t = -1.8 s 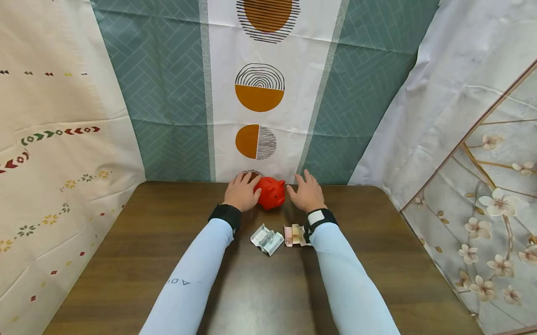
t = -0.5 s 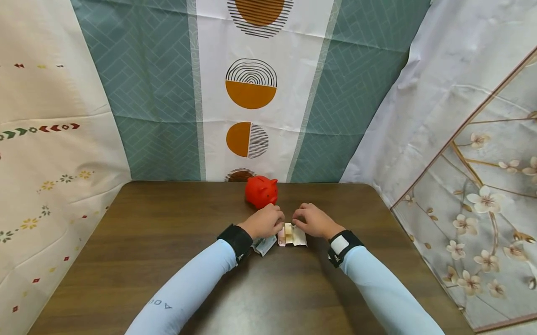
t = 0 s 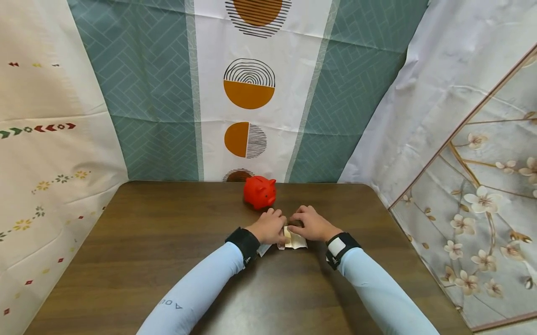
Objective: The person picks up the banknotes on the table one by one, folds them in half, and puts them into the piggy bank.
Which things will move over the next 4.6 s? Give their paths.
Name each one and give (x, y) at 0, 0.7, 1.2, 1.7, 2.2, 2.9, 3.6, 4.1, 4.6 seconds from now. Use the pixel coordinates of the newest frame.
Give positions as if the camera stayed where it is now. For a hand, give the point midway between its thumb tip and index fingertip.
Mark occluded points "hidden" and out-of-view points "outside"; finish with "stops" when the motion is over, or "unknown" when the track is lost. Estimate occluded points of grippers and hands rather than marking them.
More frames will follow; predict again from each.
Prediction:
pink and yellow 20 banknote: (292, 239) (292, 236) (289, 229) (277, 211) (274, 205) (280, 211) stops
left hand: (284, 235) (286, 233) (274, 219) (257, 208) (248, 204) stops
right hand: (286, 227) (292, 228) (293, 227) (293, 211) (296, 204) (307, 210) stops

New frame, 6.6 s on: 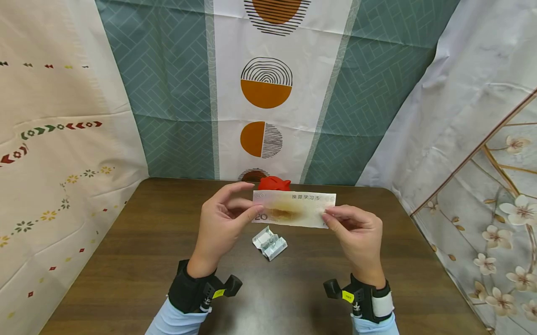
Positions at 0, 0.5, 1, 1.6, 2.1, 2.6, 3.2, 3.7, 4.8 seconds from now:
pink and yellow 20 banknote: (293, 208) (293, 209) (292, 207) (294, 209) (289, 220) (280, 243) (280, 246) (292, 223) (292, 235)
right hand: (324, 215) (326, 206) (325, 214) (324, 216) (313, 222) (293, 228) (286, 237) (300, 215) (304, 222)

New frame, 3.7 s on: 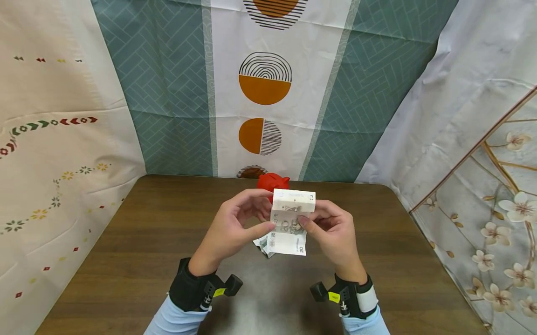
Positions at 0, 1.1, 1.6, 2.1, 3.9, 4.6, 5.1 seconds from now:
pink and yellow 20 banknote: (290, 221) (290, 233) (290, 235) stops
left hand: (270, 211) (270, 219) (269, 220) (274, 223) (283, 230) (279, 228) (278, 227)
right hand: (299, 214) (303, 220) (307, 224) (300, 226) (290, 230) (292, 229) (295, 229)

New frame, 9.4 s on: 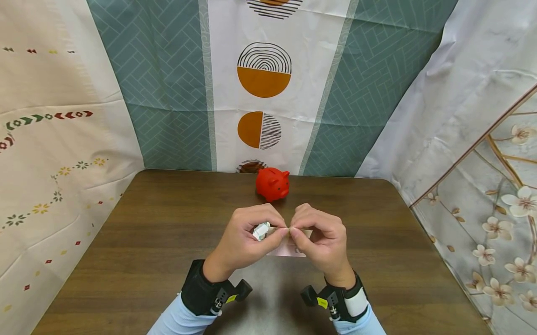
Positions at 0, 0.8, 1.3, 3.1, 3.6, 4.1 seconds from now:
pink and yellow 20 banknote: (288, 244) (288, 242) (287, 237) (287, 225) (286, 233) (287, 235)
right hand: (289, 231) (293, 229) (296, 227) (291, 216) (286, 225) (288, 224)

